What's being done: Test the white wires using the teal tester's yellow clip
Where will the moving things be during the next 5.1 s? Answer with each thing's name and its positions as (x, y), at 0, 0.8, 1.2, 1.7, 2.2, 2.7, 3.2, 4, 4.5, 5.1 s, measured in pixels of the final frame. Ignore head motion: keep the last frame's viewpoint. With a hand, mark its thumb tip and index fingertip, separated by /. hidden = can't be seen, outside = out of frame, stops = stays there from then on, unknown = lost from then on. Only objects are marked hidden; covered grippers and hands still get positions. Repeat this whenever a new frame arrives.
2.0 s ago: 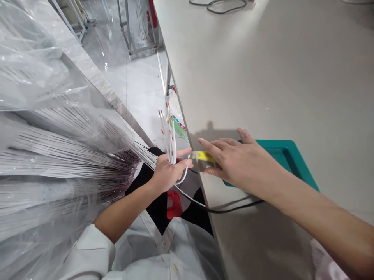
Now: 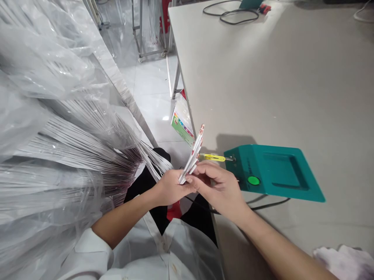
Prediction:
bundle of white wires with red tips: (190, 163) (172, 155) (168, 153) (179, 158) (181, 158) (172, 157) (173, 159) (170, 159) (167, 157) (175, 160)
left hand: (200, 187)/(195, 189) (193, 169)/(193, 167) (188, 164)/(190, 167) (196, 176)/(194, 182) (193, 177)/(187, 184) (192, 175)/(190, 179) (191, 179)/(188, 189) (191, 173)/(191, 180) (187, 169)/(187, 176) (189, 177)/(192, 183)
right hand: (190, 175)/(191, 178) (190, 173)/(191, 180) (196, 169)/(193, 166) (198, 173)/(199, 178) (199, 179)/(196, 183) (201, 173)/(194, 169) (193, 180)/(191, 181) (197, 174)/(191, 173) (199, 177)/(194, 179) (196, 178)/(200, 185)

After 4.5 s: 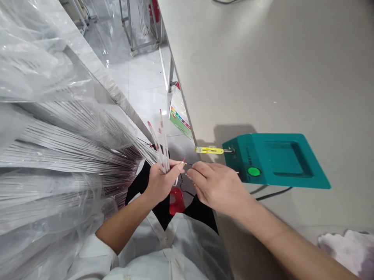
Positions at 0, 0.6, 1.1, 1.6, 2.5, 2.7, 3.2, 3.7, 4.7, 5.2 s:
bundle of white wires with red tips: (163, 154) (171, 157) (173, 144) (172, 141) (180, 142) (177, 142) (162, 146) (164, 154) (171, 155) (167, 153)
left hand: (183, 165)/(184, 172) (187, 174)/(190, 179) (192, 157)/(193, 147) (196, 151)/(194, 140) (199, 156)/(198, 144) (196, 156)/(195, 144) (187, 157)/(184, 158) (190, 167)/(186, 169) (186, 167)/(193, 176) (190, 166)/(190, 170)
right hand: (196, 173)/(192, 175) (193, 174)/(198, 180) (218, 151)/(218, 156) (216, 150)/(221, 157) (214, 158)/(214, 150) (212, 158)/(213, 149) (202, 161)/(193, 154) (191, 165)/(189, 164) (191, 163)/(188, 170) (175, 182)/(176, 193)

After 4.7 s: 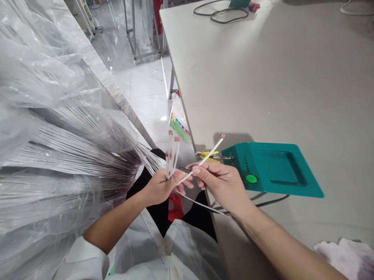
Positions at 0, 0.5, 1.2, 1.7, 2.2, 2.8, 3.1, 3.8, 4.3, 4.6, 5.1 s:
bundle of white wires with red tips: (172, 160) (168, 158) (151, 155) (164, 161) (161, 160) (163, 161) (162, 161) (163, 161) (162, 162) (156, 161) (158, 165)
left hand: (185, 171)/(193, 181) (190, 171)/(190, 175) (177, 166)/(175, 166) (184, 174)/(183, 176) (182, 171)/(184, 177) (185, 175)/(185, 183) (186, 175)/(185, 181) (185, 175)/(187, 180) (182, 170)/(183, 175) (178, 168)/(180, 171) (181, 171)/(182, 174)
right hand: (191, 168)/(188, 174) (175, 186)/(175, 197) (182, 212)/(178, 212) (187, 170)/(185, 169) (191, 167)/(189, 170) (188, 176)/(185, 177) (187, 175)/(184, 174) (187, 171)/(186, 172) (190, 172)/(186, 170) (188, 172)/(184, 168) (185, 169)/(185, 175)

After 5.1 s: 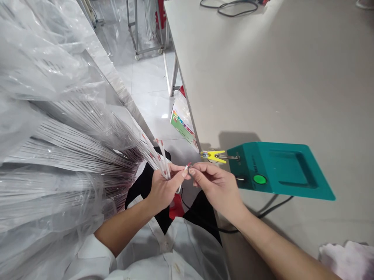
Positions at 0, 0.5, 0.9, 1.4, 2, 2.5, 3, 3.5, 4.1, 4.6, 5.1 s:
bundle of white wires with red tips: (162, 163) (170, 165) (164, 163) (169, 165) (159, 161) (165, 165) (165, 161) (167, 162) (166, 166) (170, 167) (176, 153)
left hand: (187, 169)/(187, 172) (193, 177)/(193, 181) (186, 171)/(189, 174) (190, 173)/(191, 182) (184, 172)/(187, 176) (189, 177)/(189, 182) (188, 174)/(189, 179) (187, 174)/(187, 179) (191, 177)/(187, 180) (190, 175)/(186, 169) (195, 168)/(198, 155)
right hand: (191, 168)/(191, 174) (194, 168)/(195, 173) (196, 169)/(195, 173) (194, 168)/(194, 173) (195, 170)/(197, 176) (190, 174)/(187, 175) (194, 173)/(190, 178) (194, 174)/(189, 173) (191, 180)/(193, 186) (193, 175)/(189, 177) (221, 163)/(215, 153)

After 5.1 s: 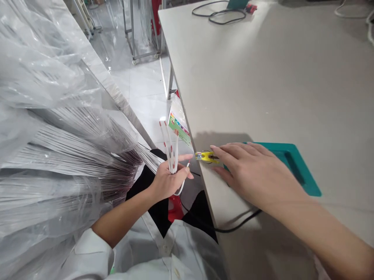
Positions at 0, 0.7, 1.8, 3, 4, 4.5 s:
bundle of white wires with red tips: (172, 156) (176, 147) (169, 152) (160, 161) (165, 156) (165, 157)
left hand: (189, 169)/(192, 157) (198, 158)/(195, 147) (189, 163)/(186, 157) (184, 179)/(184, 177) (187, 165)/(190, 167) (190, 170)/(191, 173)
right hand: (214, 164)/(209, 155) (217, 156)/(219, 164) (205, 172)/(205, 152) (197, 176)/(191, 172) (177, 181)/(174, 187) (190, 170)/(189, 169)

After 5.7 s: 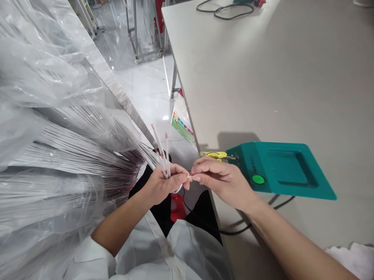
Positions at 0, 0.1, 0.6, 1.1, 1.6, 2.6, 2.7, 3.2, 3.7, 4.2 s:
bundle of white wires with red tips: (165, 161) (161, 159) (168, 160) (167, 160) (169, 163) (167, 163) (168, 163) (162, 161) (173, 166) (164, 164)
left hand: (189, 173)/(188, 182) (185, 169)/(185, 177) (191, 172)/(190, 182) (190, 172)/(191, 177) (188, 170)/(188, 177) (189, 173)/(190, 178) (188, 174)/(190, 179) (183, 170)/(184, 173) (189, 178)/(191, 184) (185, 172)/(186, 174)
right hand: (192, 177)/(192, 180) (190, 176)/(189, 178) (192, 172)/(192, 175) (193, 172)/(191, 172) (195, 175)/(190, 173) (195, 172)/(192, 172) (194, 173)/(190, 173) (198, 173)/(191, 170) (194, 175)/(189, 178) (194, 169)/(190, 165)

